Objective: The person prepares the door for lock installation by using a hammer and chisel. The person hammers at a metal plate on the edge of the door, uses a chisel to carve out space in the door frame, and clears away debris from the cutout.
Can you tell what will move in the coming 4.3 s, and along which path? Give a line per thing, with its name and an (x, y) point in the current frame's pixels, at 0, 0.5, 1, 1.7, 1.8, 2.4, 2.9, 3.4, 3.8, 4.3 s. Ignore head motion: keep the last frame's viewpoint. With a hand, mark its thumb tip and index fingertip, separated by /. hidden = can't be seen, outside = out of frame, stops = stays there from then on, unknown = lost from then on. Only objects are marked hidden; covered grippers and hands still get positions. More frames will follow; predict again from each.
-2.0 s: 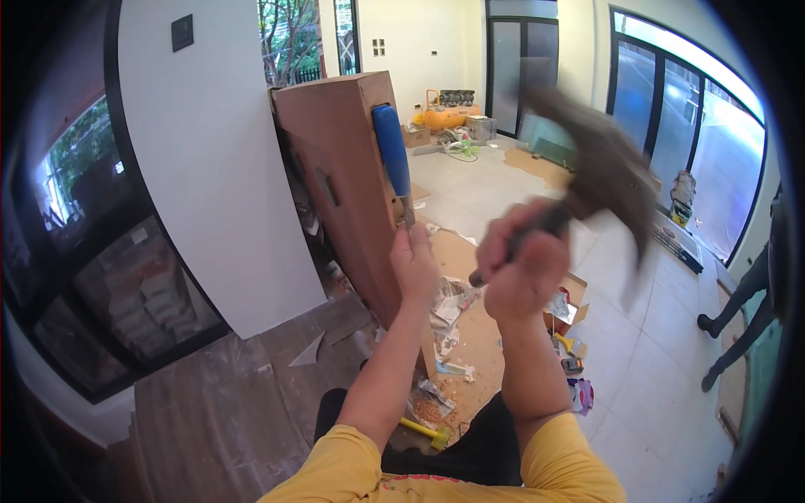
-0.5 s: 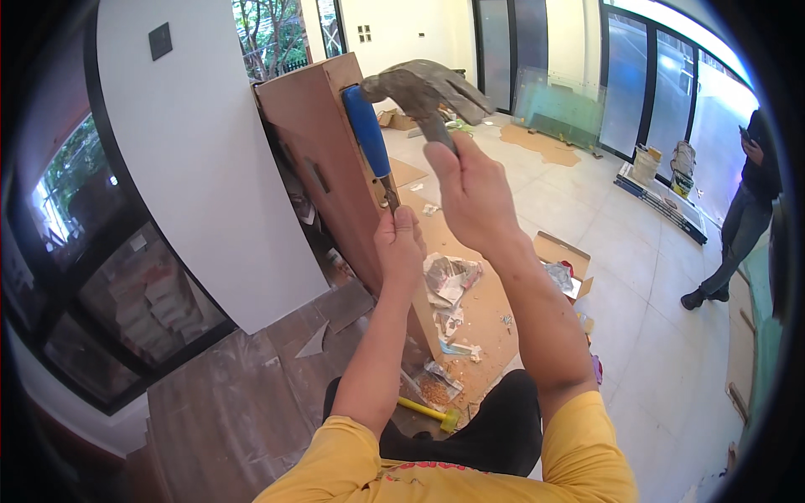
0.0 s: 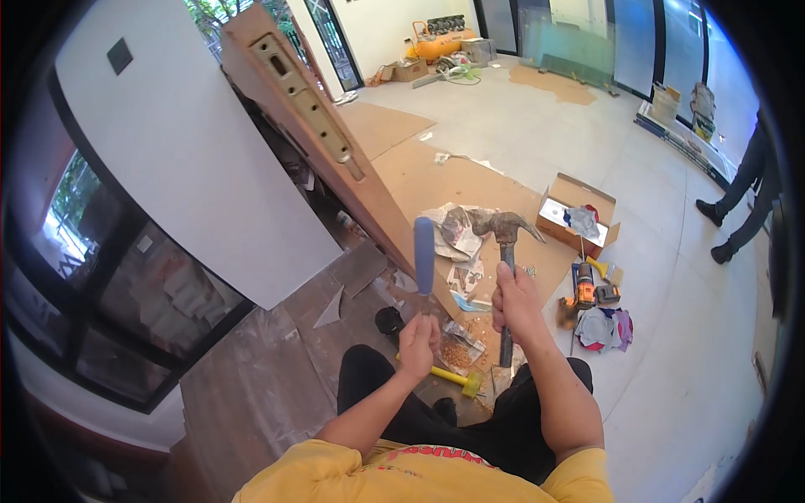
claw hammer with dark handle: (507, 258) (489, 247) (498, 250) (522, 103) (416, 79) (600, 105) (684, 119) (522, 232) (485, 279) (456, 272)
blue-handled chisel: (424, 270) (371, 221) (354, 170) (343, 115) (352, 111) (344, 98) (341, 96) (448, 282) (469, 350) (446, 406)
left hand: (426, 312)/(434, 328) (397, 268)/(413, 282) (387, 224)/(407, 239) (377, 175)/(399, 194) (381, 173)/(402, 191) (373, 160)/(395, 178) (372, 156)/(391, 175) (430, 329)/(431, 343) (445, 374)/(437, 380) (432, 408)/(424, 409)
right hand: (504, 259)/(504, 279) (482, 255)/(480, 272) (488, 267)/(484, 271) (463, 135)/(451, 143) (397, 118)/(418, 128) (509, 128)/(478, 103) (498, 86)/(479, 71) (508, 236)/(507, 249) (477, 261)/(482, 267) (443, 260)/(447, 269)

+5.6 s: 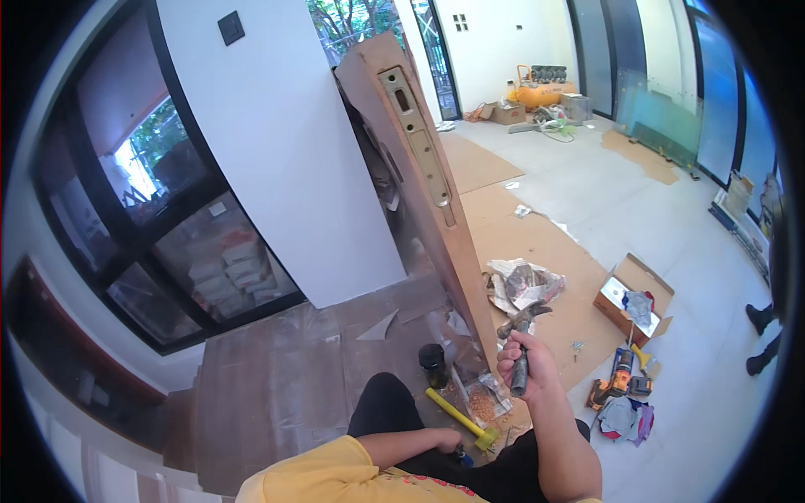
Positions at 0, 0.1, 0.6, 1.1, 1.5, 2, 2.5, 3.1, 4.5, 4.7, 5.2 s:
claw hammer with dark handle: (521, 348) (522, 352) (519, 348) (513, 348) (506, 347) (500, 349) (500, 351) (509, 352) (504, 348) (500, 348) (500, 354)
left hand: (449, 449)/(452, 450) (451, 448)/(455, 450) (451, 448)/(452, 448) (450, 452)/(449, 453) (444, 452)/(442, 452) (439, 458)/(439, 458) (439, 456)/(442, 455) (443, 452)/(443, 452) (421, 192)/(365, 152) (388, 84)/(320, 57) (390, 74)/(364, 40)
right hand: (513, 332)/(517, 341) (514, 335)/(519, 345) (512, 334)/(514, 338) (503, 334)/(507, 340) (496, 333)/(501, 341) (488, 336)/(492, 344) (488, 338)/(493, 346) (499, 336)/(503, 344) (497, 336)/(499, 344) (490, 334)/(495, 344) (490, 339)/(496, 350)

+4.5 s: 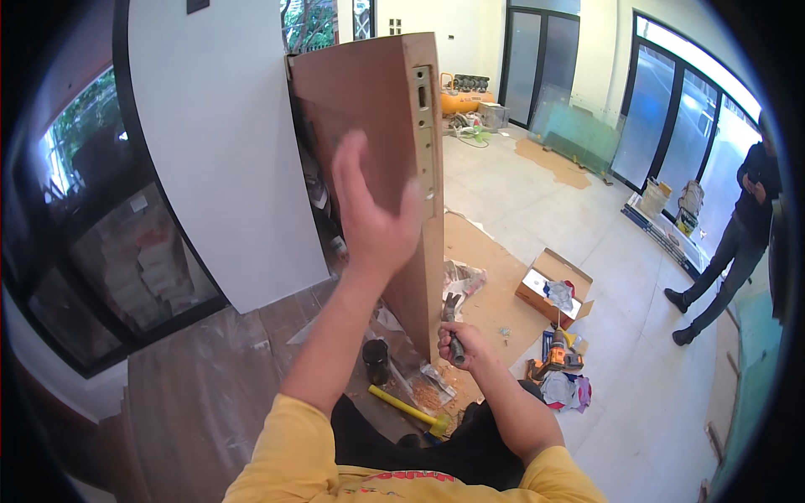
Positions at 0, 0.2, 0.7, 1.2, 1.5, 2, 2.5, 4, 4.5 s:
claw hammer with dark handle: (453, 333) (450, 333) (456, 337) (455, 336) (459, 339) (457, 340) (457, 340) (457, 327) (446, 310)
left hand: (410, 182)/(361, 138) (399, 76)/(342, 32) (400, 67)/(384, 29) (402, 62)/(385, 27) (404, 64)/(382, 26) (411, 122)/(370, 84) (418, 184)/(377, 151) (430, 142)/(407, 98) (375, 128)/(378, 112)
right hand: (444, 323)/(448, 329) (438, 321)/(445, 330) (445, 324)/(452, 334) (445, 325)/(447, 332) (447, 325)/(454, 333) (444, 326)/(451, 334) (445, 328)/(452, 336) (444, 307)/(449, 312) (434, 297)/(444, 301)

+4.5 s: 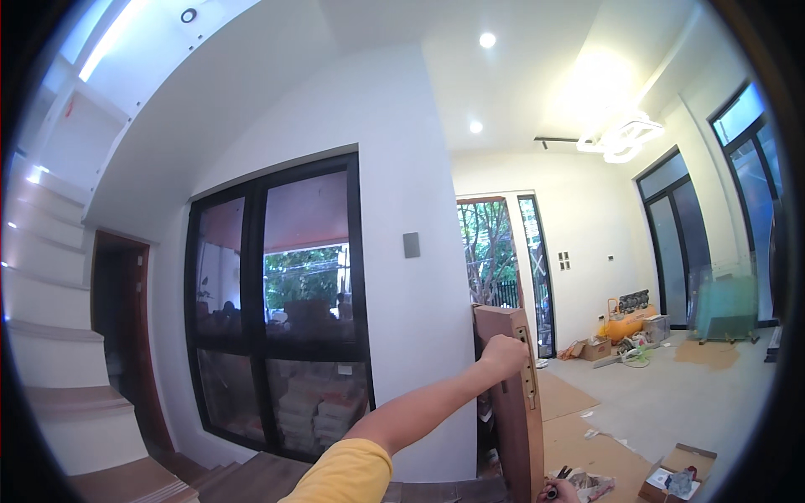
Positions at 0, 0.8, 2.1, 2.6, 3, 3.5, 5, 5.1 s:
claw hammer with dark handle: (553, 489) (558, 499) (575, 414) (543, 358) (545, 357) (587, 446) (574, 365) (575, 358)
left hand: (514, 359)/(517, 350) (513, 407)/(522, 368) (533, 362)/(512, 324) (538, 382)/(517, 353) (537, 382)/(515, 353) (534, 390)/(518, 362) (585, 349)/(566, 353) (592, 345)/(569, 348)
right hand: (547, 478)/(554, 481) (557, 486)/(559, 490) (563, 414)/(565, 407) (531, 353)/(537, 347) (534, 351)/(539, 346) (572, 434)/(579, 442) (574, 374)/(603, 343) (572, 365)/(600, 334)

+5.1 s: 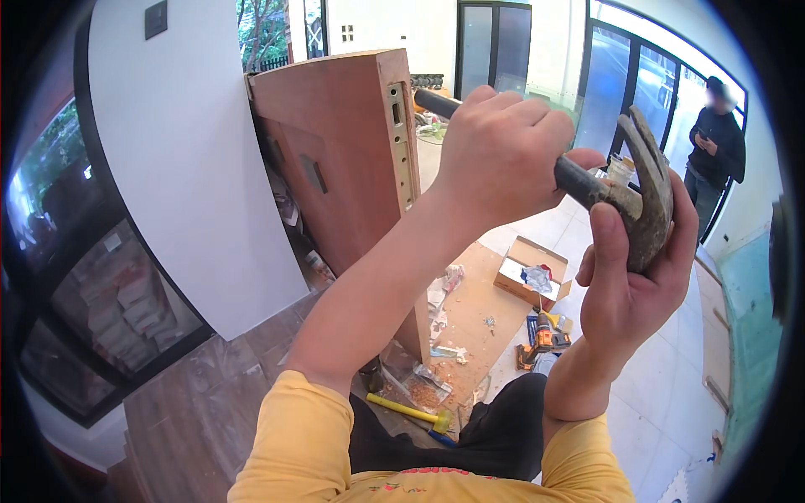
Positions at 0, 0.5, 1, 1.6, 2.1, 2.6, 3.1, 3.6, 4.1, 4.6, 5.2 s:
claw hammer with dark handle: (576, 180) (570, 170) (554, 164) (466, 371) (414, 420) (418, 419) (423, 416) hidden hidden hidden hidden
left hand: (589, 159)/(543, 150) (562, 122)/(527, 140) (543, 133)/(521, 138) (384, 85)/(369, 48) (396, 144)/(347, 92) (396, 187)/(354, 146) (395, 203)/(354, 159) (407, 228)/(360, 186) (410, 227)/(364, 185) stops
right hand: (605, 208)/(659, 169) (594, 188)/(640, 155) (577, 184)/(620, 155) (458, 354)/(456, 348) (424, 412)/(423, 412) (430, 414)/(425, 416) (433, 411)/(430, 412) stops

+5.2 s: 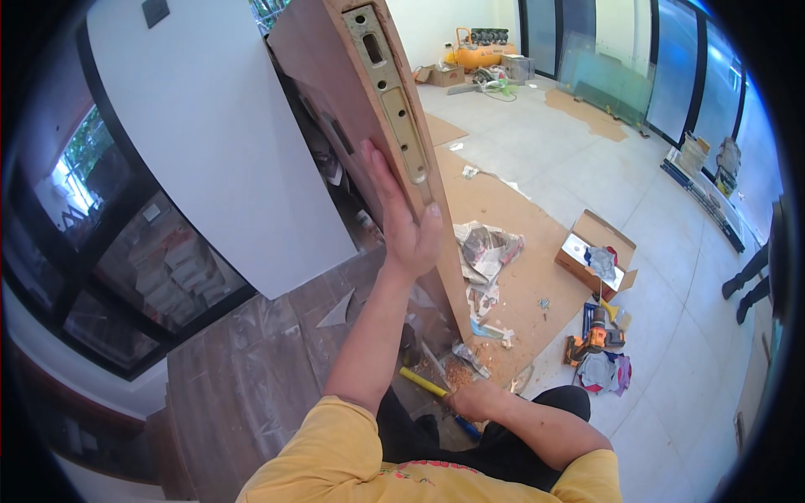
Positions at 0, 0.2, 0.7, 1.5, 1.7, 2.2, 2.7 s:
left hand: (432, 204)/(372, 151) (434, 205)/(373, 151) (385, 153)/(305, 94) (360, 43)/outside stops

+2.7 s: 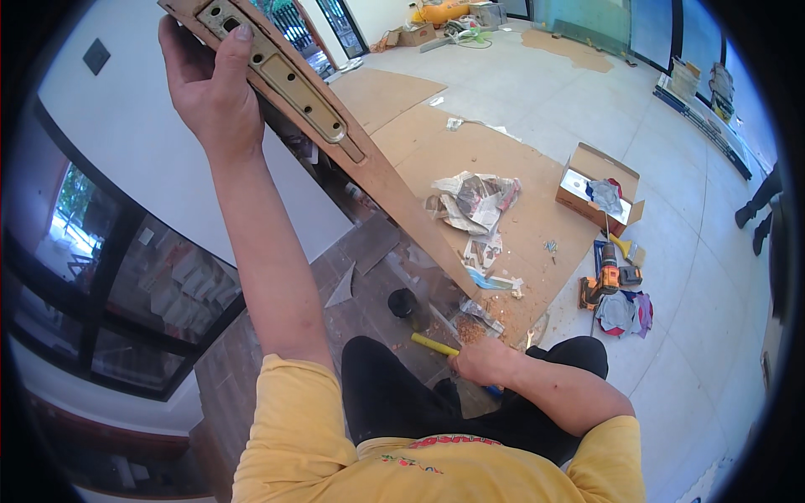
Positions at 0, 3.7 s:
left hand: (238, 27)/(190, 7) (230, 41)/(192, 28)
right hand: (455, 366)/(461, 364) (528, 360)/(530, 353)

